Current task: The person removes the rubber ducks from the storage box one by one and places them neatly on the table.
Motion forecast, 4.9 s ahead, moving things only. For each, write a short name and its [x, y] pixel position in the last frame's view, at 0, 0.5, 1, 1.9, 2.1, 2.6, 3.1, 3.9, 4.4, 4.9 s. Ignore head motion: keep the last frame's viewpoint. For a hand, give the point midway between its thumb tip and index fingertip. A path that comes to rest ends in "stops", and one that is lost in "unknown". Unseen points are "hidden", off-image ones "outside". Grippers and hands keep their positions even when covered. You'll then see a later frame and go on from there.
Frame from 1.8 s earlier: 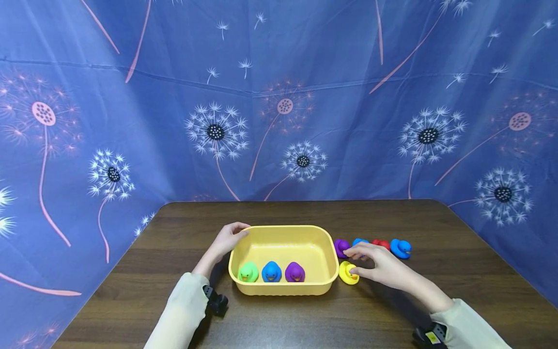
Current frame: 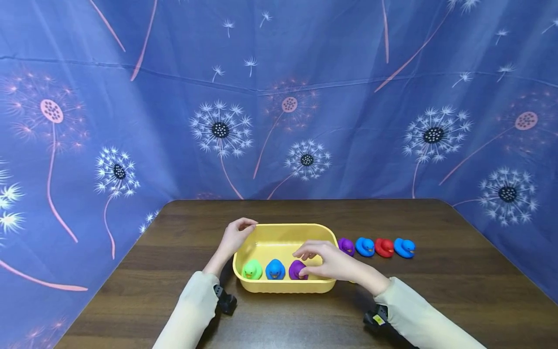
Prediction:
purple rubber duck: [297, 270] [297, 271] [298, 270] [297, 270] [297, 269] [296, 263] [304, 258] [317, 257] [325, 256] [335, 253]
right hand: [302, 269] [299, 273] [301, 273] [300, 272] [299, 270] [299, 265] [309, 261] [323, 260] [331, 260] [342, 256]

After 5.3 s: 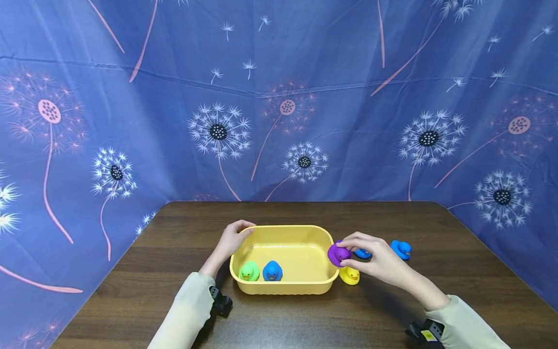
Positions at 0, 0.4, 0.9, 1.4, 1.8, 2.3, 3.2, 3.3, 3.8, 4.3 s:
purple rubber duck: [339, 254] [347, 254] [359, 256] [367, 262] [370, 267] [372, 271] stops
right hand: [347, 259] [355, 257] [368, 260] [376, 265] [380, 269] [380, 273] [378, 272] [378, 271] [366, 258] [341, 253]

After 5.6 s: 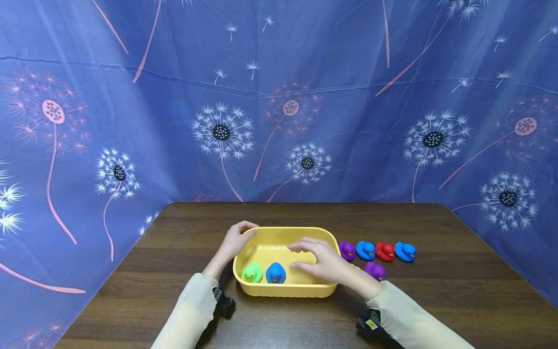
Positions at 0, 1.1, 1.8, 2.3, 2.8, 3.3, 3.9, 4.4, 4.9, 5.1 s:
blue rubber duck: [276, 273] [275, 274] [275, 274] [276, 274] [281, 268] [289, 267] [303, 261] [315, 255] [327, 255] [330, 255]
right hand: [295, 260] [276, 277] [278, 277] [279, 278] [283, 272] [292, 270] [306, 263] [321, 259] [333, 257] [337, 257]

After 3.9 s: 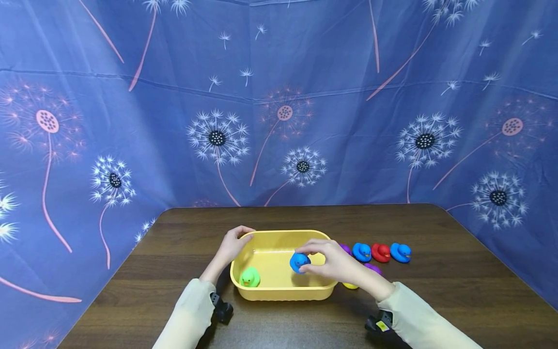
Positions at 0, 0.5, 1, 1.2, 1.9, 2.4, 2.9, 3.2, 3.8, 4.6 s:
blue rubber duck: [300, 263] [311, 257] [323, 256] [326, 257] [341, 257] [353, 255] [364, 256] [374, 259] [387, 263] [391, 272]
right hand: [302, 264] [316, 260] [328, 258] [332, 258] [347, 258] [361, 258] [374, 260] [382, 260] [398, 263] [400, 273]

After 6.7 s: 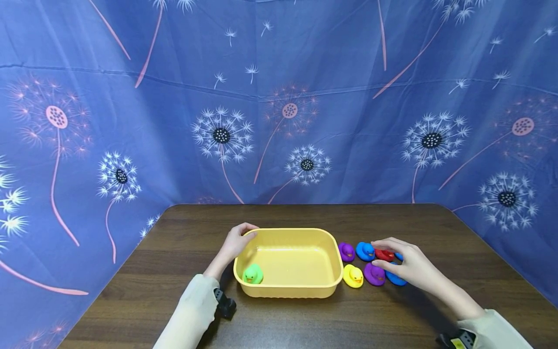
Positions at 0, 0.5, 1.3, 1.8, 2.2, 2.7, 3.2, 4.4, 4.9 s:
right hand: [380, 256] [360, 254] [326, 255] [304, 258] [290, 261] [272, 266] [261, 270] [253, 277] [256, 277]

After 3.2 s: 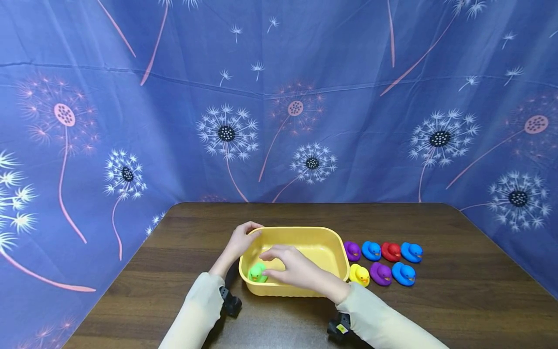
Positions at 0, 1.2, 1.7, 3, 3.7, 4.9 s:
green rubber duck: [257, 273] [257, 273] [260, 273] [264, 269] [276, 264] [304, 260]
right hand: [266, 269] [258, 276] [262, 276] [264, 270] [278, 264] [308, 261]

